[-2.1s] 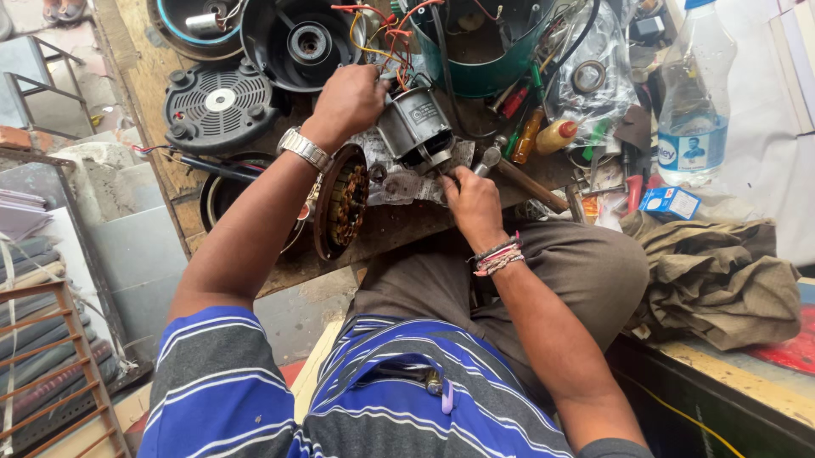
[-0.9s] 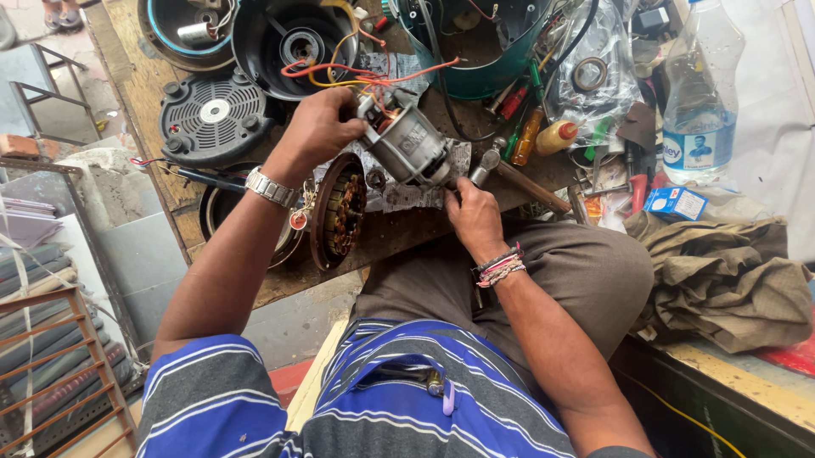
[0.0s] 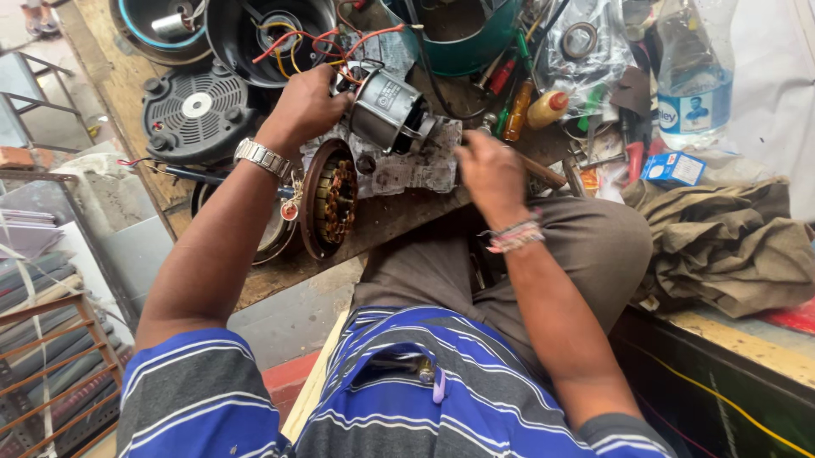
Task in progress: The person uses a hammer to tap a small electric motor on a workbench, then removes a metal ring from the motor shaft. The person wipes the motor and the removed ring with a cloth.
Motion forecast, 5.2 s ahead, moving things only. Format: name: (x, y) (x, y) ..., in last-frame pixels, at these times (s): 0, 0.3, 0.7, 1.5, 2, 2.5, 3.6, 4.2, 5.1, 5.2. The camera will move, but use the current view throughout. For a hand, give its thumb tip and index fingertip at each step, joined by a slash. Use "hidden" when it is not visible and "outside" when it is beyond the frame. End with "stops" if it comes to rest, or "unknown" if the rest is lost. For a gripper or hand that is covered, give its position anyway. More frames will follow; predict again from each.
small silver electric motor with wires: (387, 112) (397, 117) (400, 117) (396, 116) (394, 115) (390, 114) (389, 113) (399, 118) (408, 123) (408, 116)
ball-peen hammer with wooden handle: (532, 167) (507, 157) (514, 159) (473, 195) (474, 200) (469, 199) (456, 192) (489, 180) stops
left hand: (354, 97)/(333, 86) (390, 117)/(345, 90) (384, 96)/(360, 91) (377, 98)/(352, 89) (377, 98)/(347, 91) (373, 101)/(337, 99) (369, 96)/(343, 94) (375, 127)/(362, 75) (381, 136)/(375, 74) (379, 122)/(372, 66)
right hand: (458, 151)/(468, 139) (517, 177)/(529, 157) (514, 179)/(526, 154) (456, 189)/(452, 195) (453, 195)/(442, 202) (453, 189)/(445, 199) (446, 184)/(436, 199) (481, 184)/(482, 191) (476, 189)/(481, 192) (472, 195)/(482, 189)

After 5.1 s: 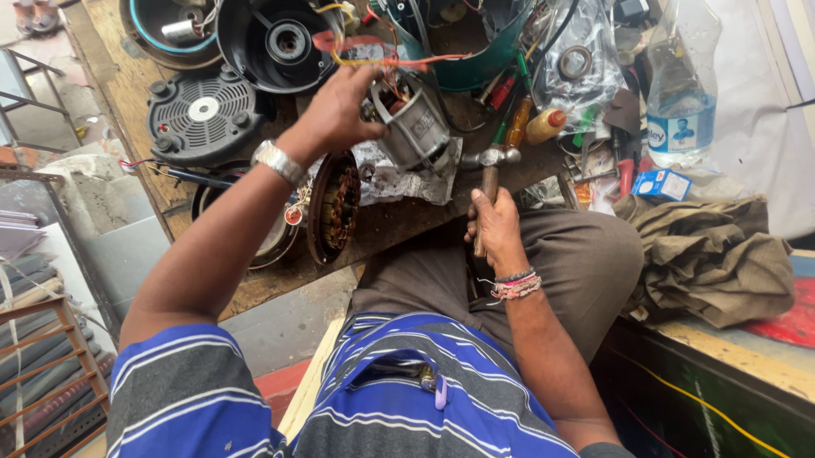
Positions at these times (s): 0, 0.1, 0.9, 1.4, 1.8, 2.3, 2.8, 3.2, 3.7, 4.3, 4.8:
ball-peen hammer with wooden handle: (490, 182) (490, 181) (464, 111) (432, 90) (439, 91) (432, 107) (430, 55) (447, 140) (506, 166) (488, 164) (505, 183)
left hand: (384, 136)/(380, 76) (383, 123)/(377, 68) (412, 156)/(375, 45) (405, 156)/(372, 59) (397, 161)/(375, 64) (400, 169)/(386, 63) (397, 169)/(387, 67) (393, 169)/(391, 63) (392, 172)/(393, 67) (360, 98)/(360, 92) (380, 86)/(378, 88)
right hand: (475, 192)/(479, 195) (471, 197)/(481, 192) (475, 138)/(478, 103) (456, 108)/(433, 91) (465, 110)/(461, 76) (456, 119)/(447, 88) (446, 77)/(445, 40) (476, 143)/(460, 119) (514, 188)/(530, 168) (482, 169)/(490, 155) (397, 188)/(450, 135)

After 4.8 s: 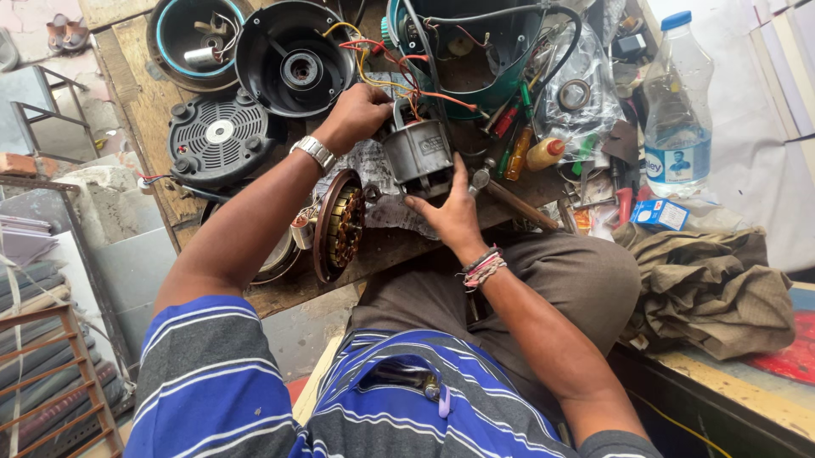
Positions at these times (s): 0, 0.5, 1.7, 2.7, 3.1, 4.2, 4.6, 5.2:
small silver electric motor with wires: (418, 151) (440, 167) (414, 165) (422, 161) (426, 167) (422, 165) stops
ball-peen hammer with wooden handle: (509, 197) (509, 197) (501, 185) (487, 112) (480, 136) (502, 150) (490, 182) (514, 136)
left hand: (395, 106)/(393, 109) (435, 119)/(442, 100) (398, 207)/(414, 101) (412, 194)/(408, 97) (407, 201)/(412, 103) (397, 198)/(418, 104) (401, 191)/(414, 102) (396, 203)/(422, 106)
right hand: (408, 201)/(460, 154) (471, 191)/(442, 162) (509, 203)/(519, 183) (497, 153)/(493, 118) (487, 156)/(483, 120) (506, 184)/(507, 154) (501, 202)/(502, 172) (510, 178)/(516, 147)

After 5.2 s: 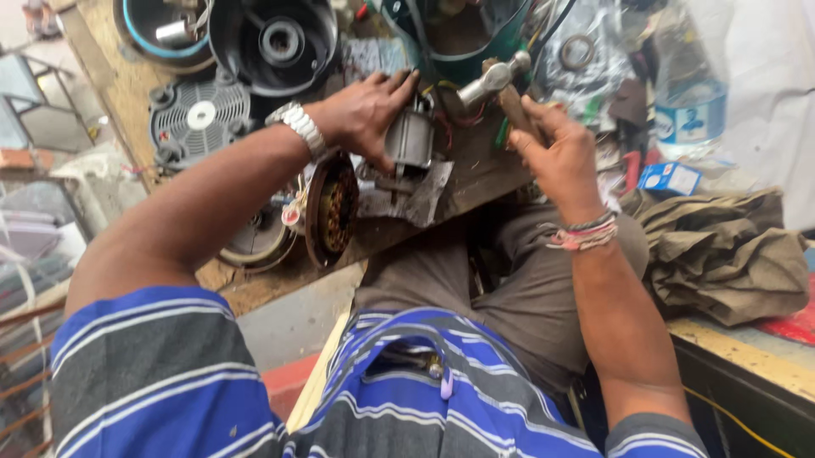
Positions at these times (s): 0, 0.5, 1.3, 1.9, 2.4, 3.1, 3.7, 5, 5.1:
small silver electric motor with wires: (409, 137) (411, 136) (415, 117) (409, 104) (401, 96) (418, 107) (389, 148) stops
ball-peen hammer with wooden handle: (508, 100) (478, 142) (488, 160) (480, 161) (476, 162) (506, 176) (506, 176) (492, 108) (487, 120)
left hand: (388, 182)/(409, 74) (388, 166)/(410, 65) (411, 145)/(389, 48) (408, 119)/(373, 48) (396, 94)/(376, 60) (414, 130)/(373, 70) (389, 102)/(362, 104) (381, 175)/(398, 70) (380, 175)/(396, 69)
right hand: (506, 147)/(512, 113) (495, 161)/(495, 130) (496, 180)/(497, 156) (468, 166)/(472, 150) (465, 166)/(469, 149) (435, 138)/(448, 130) (411, 193)/(425, 148) (497, 140)/(501, 99) (495, 141)/(497, 102)

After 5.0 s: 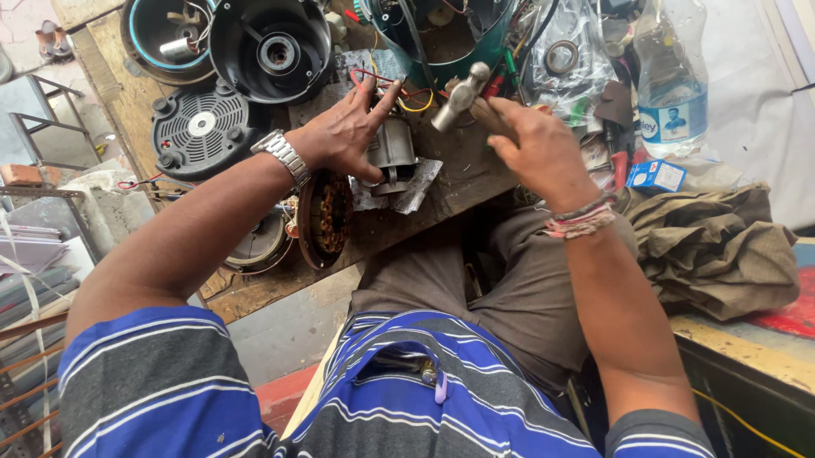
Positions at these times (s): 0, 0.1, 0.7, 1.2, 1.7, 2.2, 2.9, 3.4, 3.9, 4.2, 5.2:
small silver electric motor with wires: (391, 146) (390, 148) (390, 152) (392, 147) (391, 137) (406, 118) (386, 131) (378, 130) (384, 135) (386, 134) (374, 139)
ball-peen hammer with wooden handle: (481, 111) (477, 123) (448, 141) (448, 110) (461, 140) (488, 174) (488, 174) (488, 174) (488, 174) (488, 174) (462, 153)
left hand: (379, 180)/(393, 76) (377, 180)/(391, 75) (376, 188)/(392, 75) (373, 194)/(396, 90) (378, 170)/(377, 66) (396, 128)/(358, 74) (369, 84)/(371, 102) (368, 82)/(355, 103) (371, 93)/(361, 100) (384, 103)/(366, 77) (359, 175)/(386, 93)
right hand: (491, 143)/(494, 102) (489, 144)/(490, 105) (471, 156)/(463, 122) (465, 161)/(462, 126) (478, 173)/(475, 143) (437, 161)/(464, 114) (402, 173)/(410, 127) (386, 163)/(401, 119) (404, 189)/(406, 141) (407, 199)/(400, 171) (483, 166)/(486, 154)

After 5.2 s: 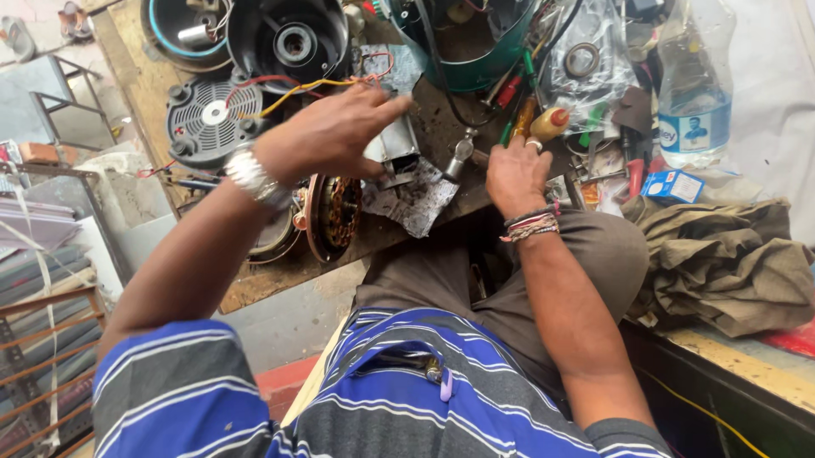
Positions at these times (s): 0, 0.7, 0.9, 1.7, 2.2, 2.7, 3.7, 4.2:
small silver electric motor with wires: (393, 140) (399, 142) (403, 141) (405, 152) (405, 152) (401, 138) (412, 134) (409, 136)
ball-peen hammer with wooden handle: (483, 159) (455, 107) (466, 84) (451, 135) (463, 144) (486, 149) (505, 161) (505, 161)
left hand: (377, 174)/(408, 95) (386, 176)/(404, 69) (386, 176)/(404, 69) (386, 181)/(407, 79) (386, 183)/(410, 82) (388, 172)/(392, 75) (397, 101)/(375, 113) (394, 96)/(380, 103)
right hand: (497, 172)/(501, 160) (472, 132)/(473, 90) (476, 117)/(479, 73) (468, 152)/(459, 116) (483, 156)/(476, 123) (499, 170)/(492, 140) (411, 169)/(455, 138) (414, 170)/(447, 145)

